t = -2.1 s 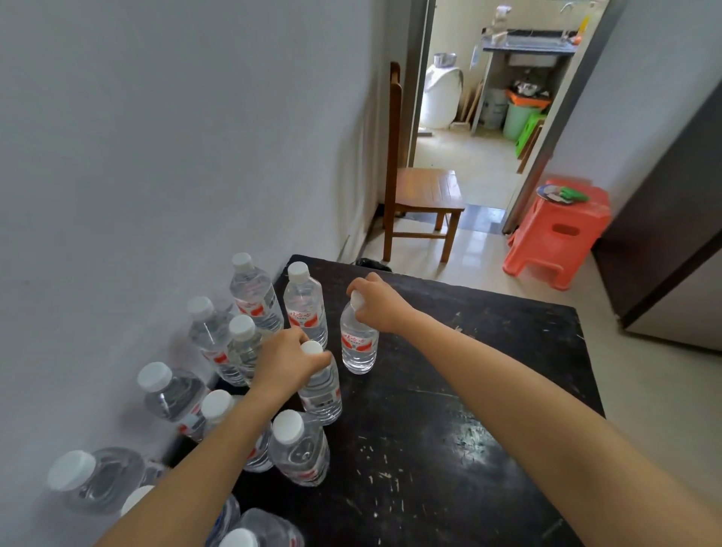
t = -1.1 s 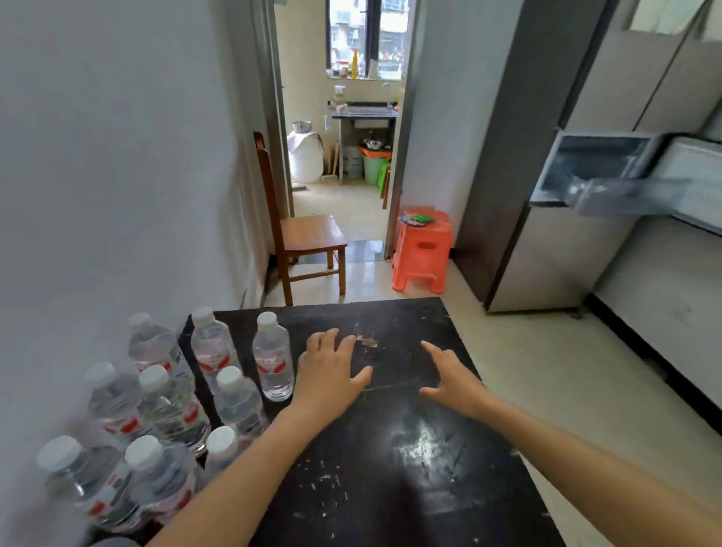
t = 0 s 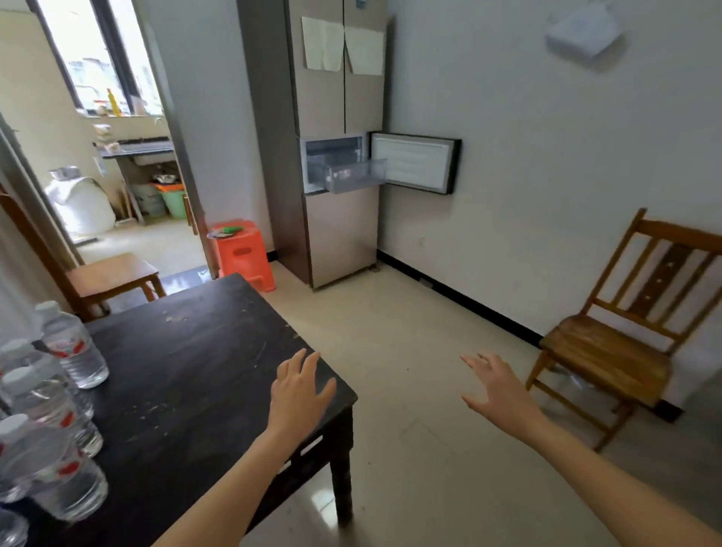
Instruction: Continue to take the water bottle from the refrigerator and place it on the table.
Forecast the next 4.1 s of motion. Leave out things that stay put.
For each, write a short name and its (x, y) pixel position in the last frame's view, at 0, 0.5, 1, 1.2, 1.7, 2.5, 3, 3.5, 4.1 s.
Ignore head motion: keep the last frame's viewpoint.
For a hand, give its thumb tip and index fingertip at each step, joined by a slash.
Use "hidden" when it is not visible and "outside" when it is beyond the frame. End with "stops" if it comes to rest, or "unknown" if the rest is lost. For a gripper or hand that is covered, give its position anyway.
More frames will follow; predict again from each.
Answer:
left hand: (332, 373)/(316, 344) (408, 396)/(386, 353) (535, 351)/(507, 318) (573, 341)/(545, 311) (483, 272)/(463, 257) (467, 207)/(453, 199) (426, 196)/(414, 189) (392, 178)/(382, 174) (365, 152)/(358, 149)
right hand: (458, 389)/(460, 347) (555, 471)/(565, 427) (684, 402)/(684, 360) (702, 383)/(696, 347) (579, 289)/(573, 271) (533, 214)/(531, 202) (478, 192)/(474, 182) (437, 177)/(434, 170) (389, 149)/(386, 143)

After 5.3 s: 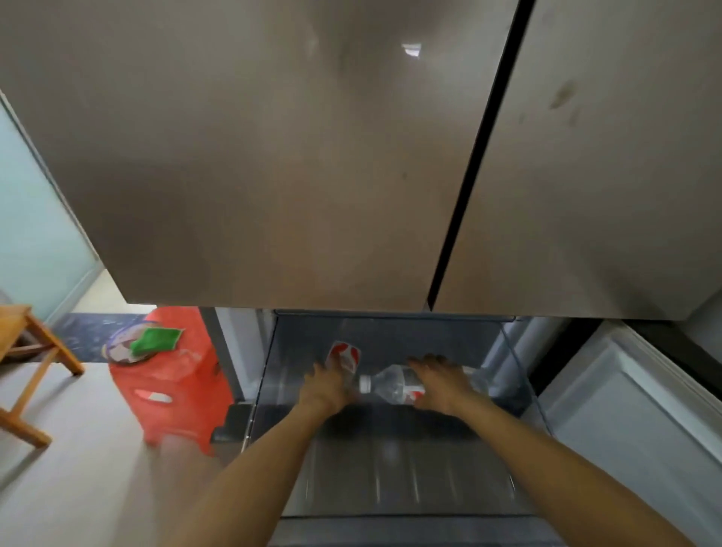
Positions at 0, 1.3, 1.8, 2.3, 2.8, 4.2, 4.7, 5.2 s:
clear water bottle with red and white label: (341, 365) (329, 393) (363, 381) (366, 386) (342, 393) hidden hidden hidden
clear water bottle with red and white label: (423, 385) (440, 423) (441, 427) (437, 422) (496, 409) hidden hidden hidden
left hand: (361, 388)/(331, 349) (335, 376)/(326, 403) (367, 390)/(356, 345) (386, 398)/(377, 352) (365, 420)/(338, 348) unknown
right hand: (413, 398)/(404, 355) (446, 447)/(430, 403) (426, 444)/(407, 394) (428, 438)/(411, 387) (485, 434)/(492, 361) unknown

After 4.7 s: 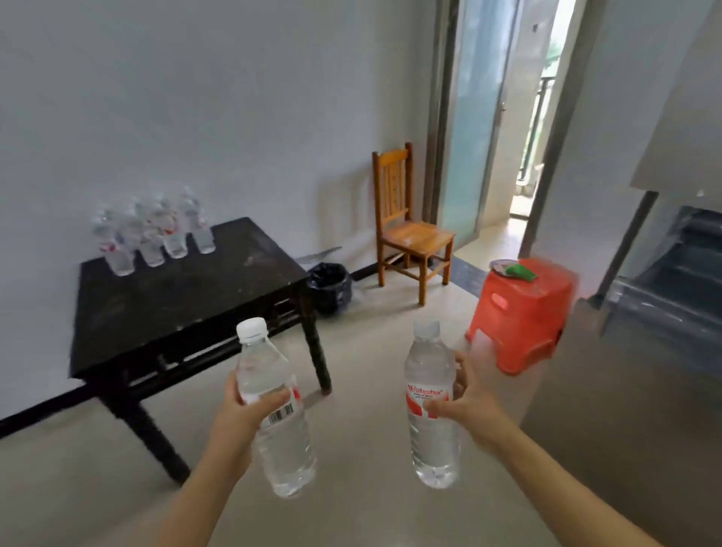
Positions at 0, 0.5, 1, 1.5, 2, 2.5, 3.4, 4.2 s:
clear water bottle with red and white label: (275, 411) outside outside outside outside outside (52, 249) (110, 255)
clear water bottle with red and white label: (431, 405) (111, 470) (32, 368) outside outside (31, 279) (109, 253) (123, 242)
left hand: (296, 394)/(272, 365) outside outside outside outside outside (58, 248)/(64, 239) (115, 259)/(114, 245)
right hand: (419, 415)/(435, 360) (130, 480)/(138, 409) (36, 381)/(52, 332) outside outside (43, 287)/(68, 265) (118, 256)/(146, 248) (131, 253)/(152, 237)

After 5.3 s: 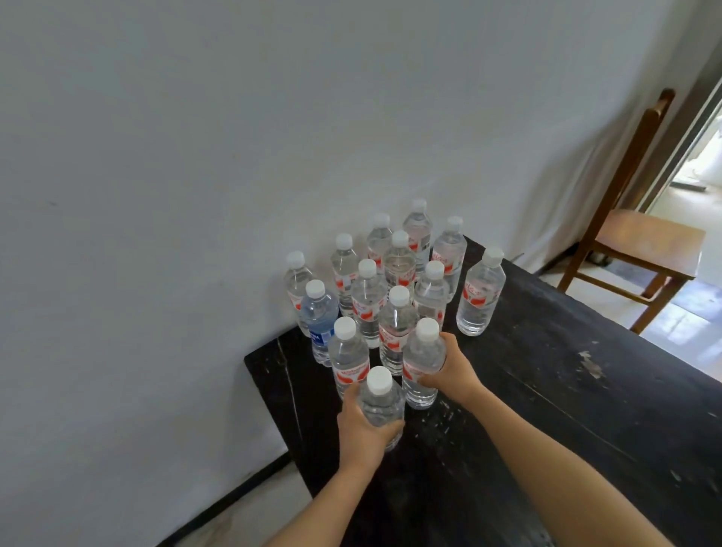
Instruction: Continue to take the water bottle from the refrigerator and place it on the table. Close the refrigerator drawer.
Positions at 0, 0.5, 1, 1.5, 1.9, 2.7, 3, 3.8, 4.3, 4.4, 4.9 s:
left hand: (406, 423)/(369, 378) (406, 444)/(353, 385) (320, 451)/(281, 410) (293, 407)/(286, 368) (243, 498)/(258, 419) unknown
right hand: (414, 380)/(431, 337) (423, 420)/(465, 365) (442, 453)/(471, 400) (485, 541)/(567, 507) unknown

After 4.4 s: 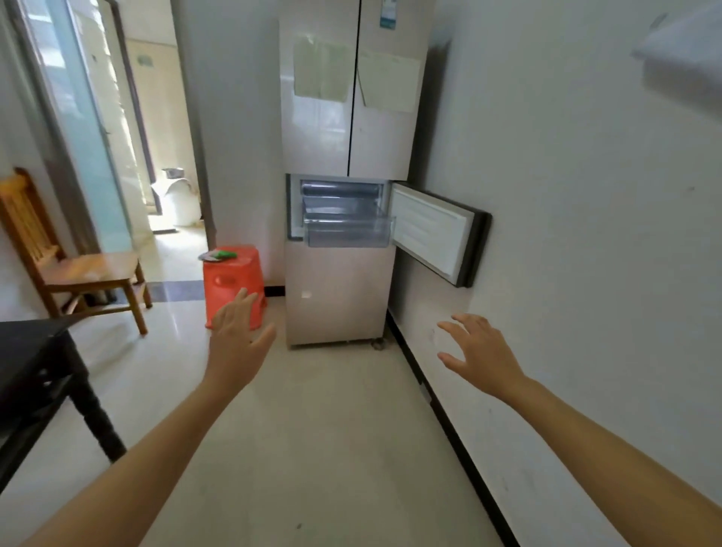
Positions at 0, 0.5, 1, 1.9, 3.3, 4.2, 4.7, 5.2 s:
left hand: (275, 323)/(255, 294) (280, 246)/(266, 227) (312, 237)/(303, 224) (322, 219)/(314, 212) (323, 233)/(315, 210) (321, 220)/(317, 212) (319, 213)/(316, 206) (321, 220)/(317, 202)
right hand: (437, 351)/(440, 319) (391, 262)/(393, 242) (389, 252)/(390, 239) (366, 217)/(366, 209) (371, 230)/(370, 222) (380, 224)/(373, 215) (371, 209)/(367, 207) (368, 213)/(365, 206)

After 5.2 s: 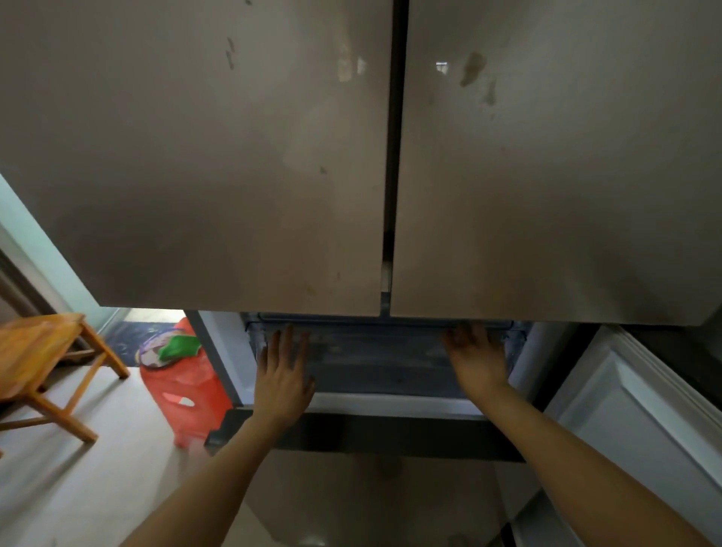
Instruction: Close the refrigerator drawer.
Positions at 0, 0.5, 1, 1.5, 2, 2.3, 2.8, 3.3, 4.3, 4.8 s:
refrigerator compartment door with white lining: (643, 434) (643, 434) (643, 434) (643, 434) (643, 434) (643, 434) outside outside (413, 435) (423, 397)
left hand: (311, 394)/(302, 335) (313, 400)/(308, 336) (314, 389)/(291, 331) (345, 421)/(336, 361) outside outside unknown
right hand: (473, 372)/(462, 349) (466, 390)/(457, 350) (452, 344)/(447, 314) (566, 498)/(572, 495) unknown

